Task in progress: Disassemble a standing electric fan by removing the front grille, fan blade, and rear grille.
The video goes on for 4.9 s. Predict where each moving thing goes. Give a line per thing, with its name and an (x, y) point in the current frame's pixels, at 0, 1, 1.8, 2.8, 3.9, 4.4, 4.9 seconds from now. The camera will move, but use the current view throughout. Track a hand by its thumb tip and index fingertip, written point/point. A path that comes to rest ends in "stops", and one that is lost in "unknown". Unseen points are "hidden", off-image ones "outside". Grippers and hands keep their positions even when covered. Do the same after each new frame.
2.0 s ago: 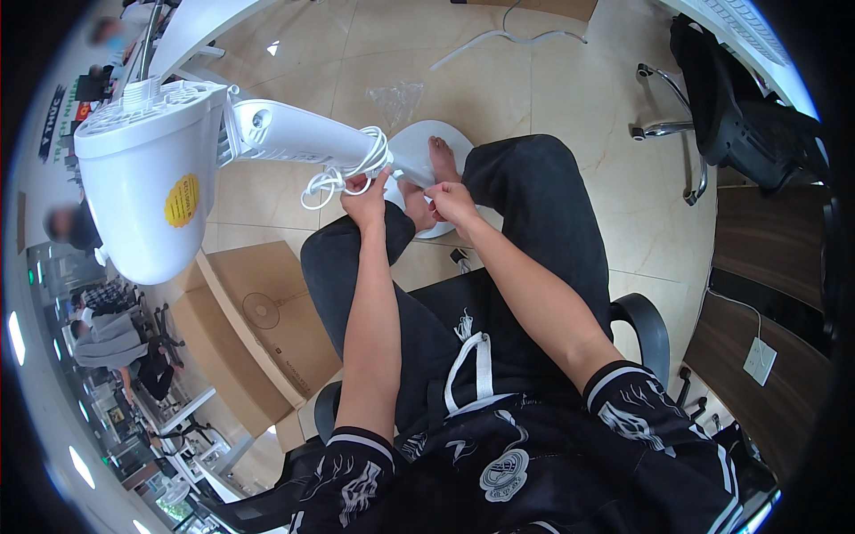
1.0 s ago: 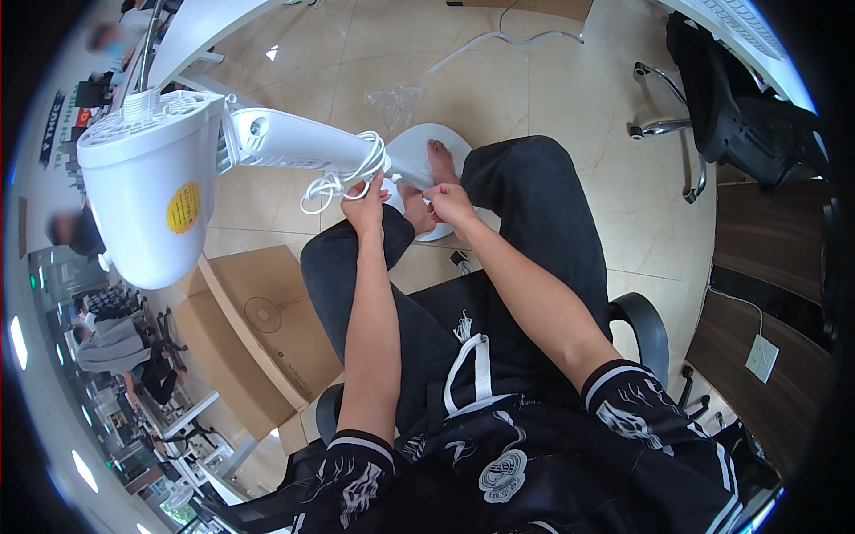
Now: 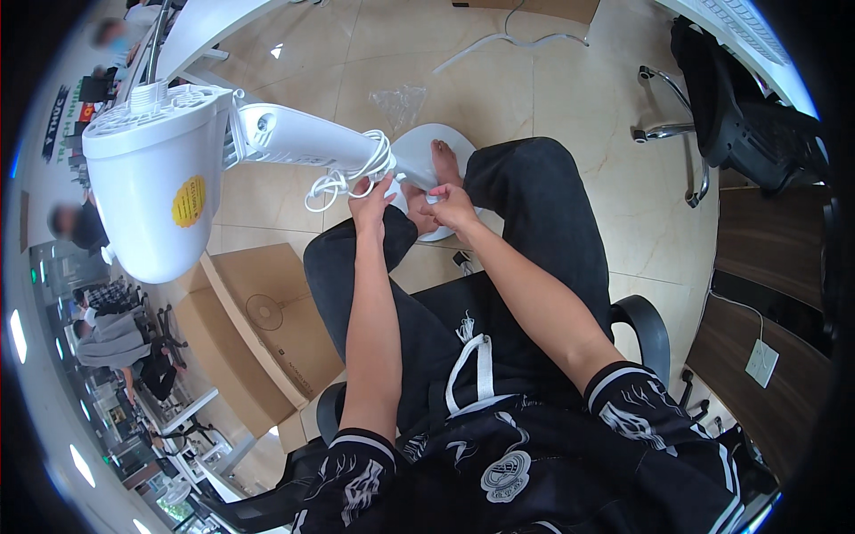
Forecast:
white standing fan body: (256, 136) (259, 139) (257, 138) (253, 138) (248, 140) (247, 141) (287, 130)
small bolt with white knob: (432, 199) (428, 201) (427, 201) (430, 203) (427, 202) (427, 203) (469, 121)
left hand: (387, 172)/(380, 175) (388, 173)/(376, 178) (394, 175)/(387, 182) (391, 173)/(377, 176) (385, 173)/(374, 176) (387, 174)/(369, 176) (454, 193)/(441, 184)
right hand: (420, 210)/(432, 195) (424, 219)/(435, 199) (429, 216)/(434, 198) (426, 215)/(430, 199) (426, 213)/(430, 198) (424, 213)/(428, 200) (453, 189)/(459, 175)

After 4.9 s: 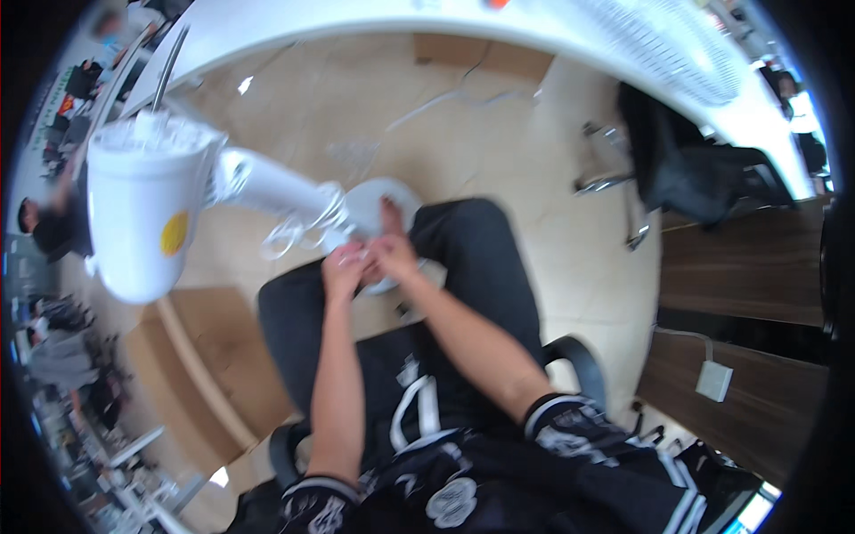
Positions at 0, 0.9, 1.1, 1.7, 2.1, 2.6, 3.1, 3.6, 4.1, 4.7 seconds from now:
white standing fan body: (227, 180) (227, 180) (227, 180) (227, 180) (227, 180) (230, 197) (217, 201) (244, 180) (232, 197) (232, 197)
small bolt with white knob: (390, 182) (511, 4) (480, 7) stops
left hand: (371, 254)/(360, 246) (356, 256)/(342, 254) (350, 258)/(340, 255) (309, 321)/(308, 303) (326, 321)/(324, 302) (328, 322)/(330, 306) (332, 328)/(337, 308) (342, 331)/(350, 311) (342, 333)/(349, 313) (341, 334)/(344, 317)
right hand: (372, 250)/(377, 237) (499, 5)/(514, 4) (471, 25)/(499, 18) (326, 237)/(331, 252) (333, 238)/(348, 224) (329, 240)/(346, 240) (321, 247)/(337, 238) (332, 241)/(343, 246) (327, 235)/(334, 253) (329, 237)/(324, 248)

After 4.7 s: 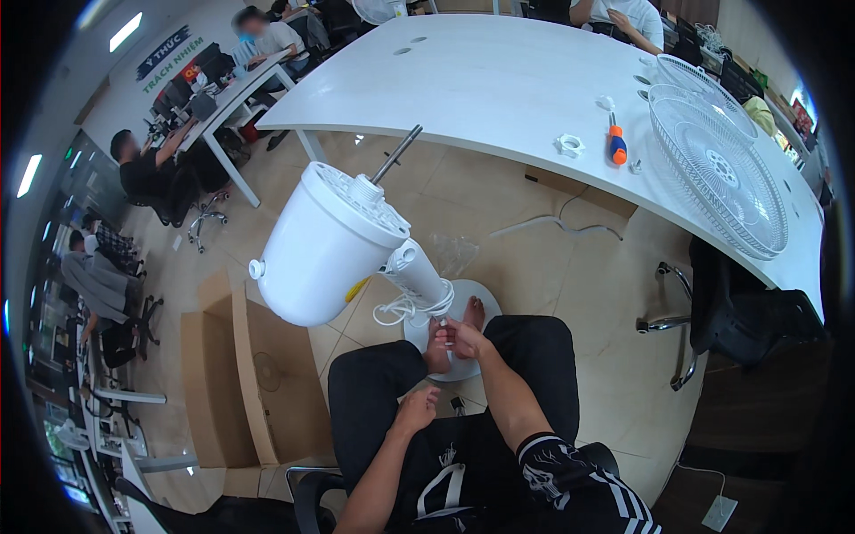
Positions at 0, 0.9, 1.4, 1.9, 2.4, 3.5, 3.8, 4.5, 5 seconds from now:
white standing fan body: (394, 260) (386, 260) (388, 256) (391, 261) (398, 252) (405, 246) stops
orange and blue screwdriver: (616, 140) (616, 140) (616, 140) (616, 140) (616, 140) (617, 121) (637, 132) (430, 381) (366, 379)
left hand: (428, 404)/(437, 391) (427, 306)/(380, 293) (427, 284)/(402, 257) (427, 279)/(390, 245) (417, 292)/(419, 236) (409, 369)/(406, 344) (404, 381)/(402, 358) (434, 391)/(458, 371) (364, 391)/(380, 383)
right hand: (447, 319)/(438, 327) (448, 319)/(441, 329) (443, 316)/(455, 313) (448, 320)/(449, 321) (473, 322)/(469, 330) (615, 134)/(622, 127) (632, 140)/(641, 131) (448, 432)/(480, 376) (405, 273)/(412, 216)

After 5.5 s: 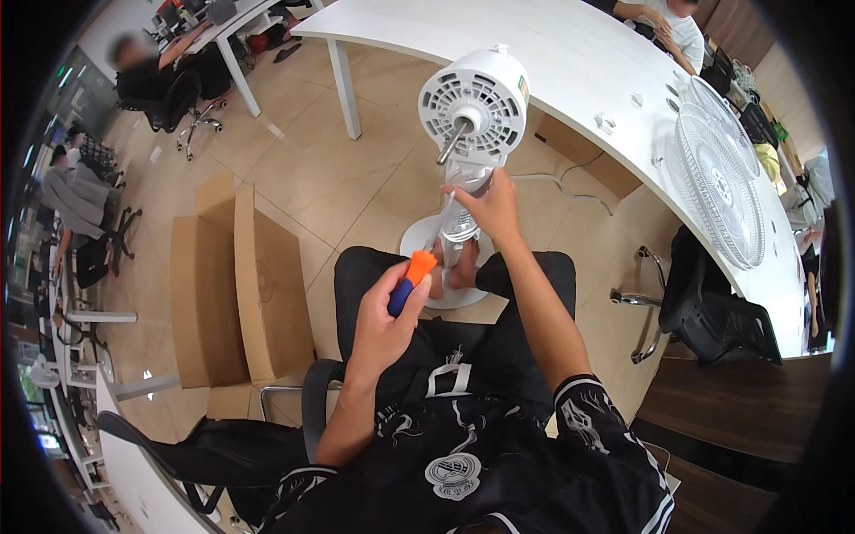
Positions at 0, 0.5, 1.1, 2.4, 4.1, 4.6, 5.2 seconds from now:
orange and blue screwdriver: (419, 267) (427, 213) (422, 205) (442, 178) (428, 181) (419, 180) (429, 180)
left hand: (428, 283)/(424, 273) (437, 231)/(417, 217) (417, 235)/(406, 201) (418, 198)/(399, 195) (382, 210)/(372, 216) (375, 211)/(352, 200) (362, 204)/(369, 189)

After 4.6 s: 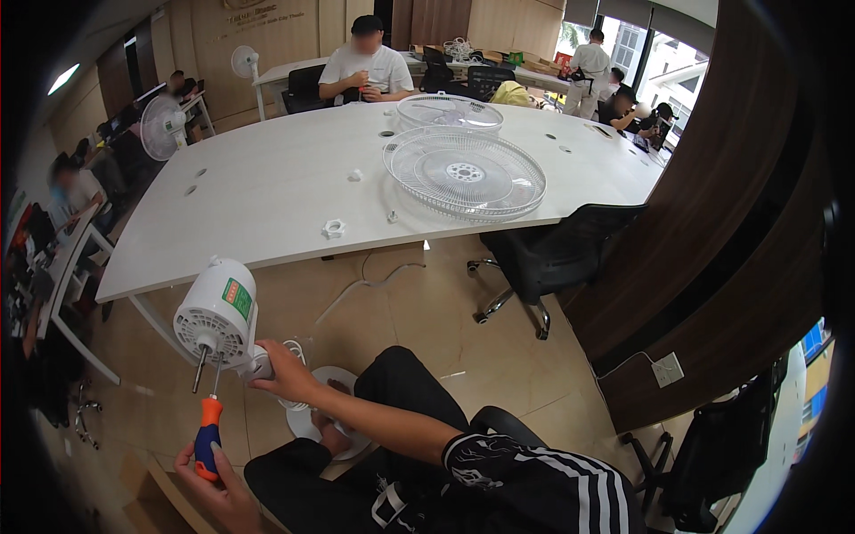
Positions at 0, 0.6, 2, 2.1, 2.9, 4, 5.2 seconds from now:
white standing fan body: (251, 360) (253, 359) (261, 353) (260, 354) (256, 349) (232, 373) (232, 373)
orange and blue screwdriver: (211, 414) (214, 411) (205, 421) (203, 422) (222, 413) (248, 403) (243, 407)
left hand: (203, 451)/(194, 448) (194, 452)/(194, 437) (209, 442)/(201, 446) (208, 442)/(202, 446) (224, 429)/(211, 445) (243, 415)/(275, 425) (239, 439)/(251, 427)
right hand: (255, 386)/(257, 343) (255, 385)/(257, 342) (255, 380)/(258, 346) (255, 380)/(258, 346) (248, 380)/(252, 337) (270, 437)/(263, 408) (247, 378)/(236, 410)

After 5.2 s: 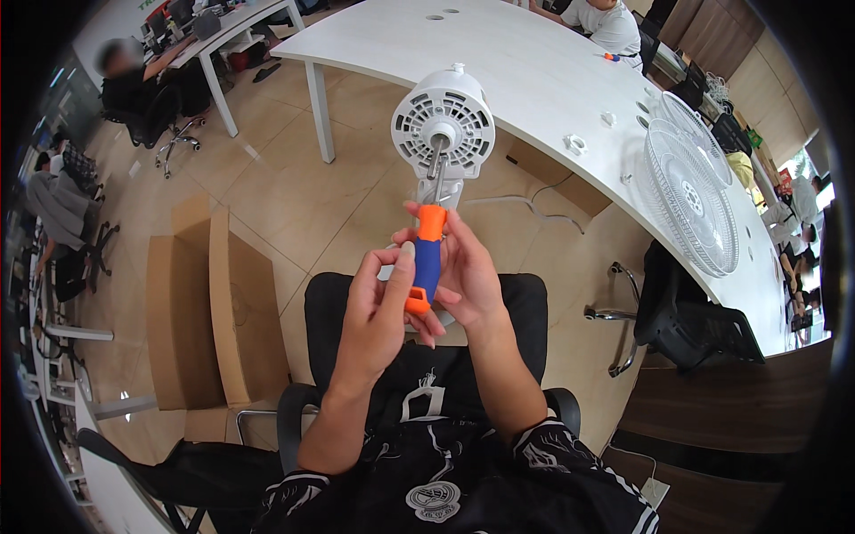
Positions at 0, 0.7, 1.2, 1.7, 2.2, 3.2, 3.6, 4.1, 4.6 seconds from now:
orange and blue screwdriver: (432, 227) (436, 227) (416, 223) (413, 226) (408, 227) (405, 227) (403, 229) (399, 251) (421, 305)
left hand: (406, 255)/(418, 250) (430, 294)/(414, 262) (395, 269)/(392, 262) (411, 275)/(388, 252) (408, 271)/(387, 249) (381, 263)/(385, 266) (382, 267)/(385, 268) (364, 291)/(381, 291) (383, 339)/(395, 330)
right hand: (458, 203)/(414, 223) (453, 203)/(413, 204) (432, 210)/(407, 208) (427, 214)/(410, 214) (421, 216)/(408, 214) (420, 220)/(401, 204) (419, 223)/(400, 206) (428, 236)/(408, 225) (484, 231)/(463, 229)

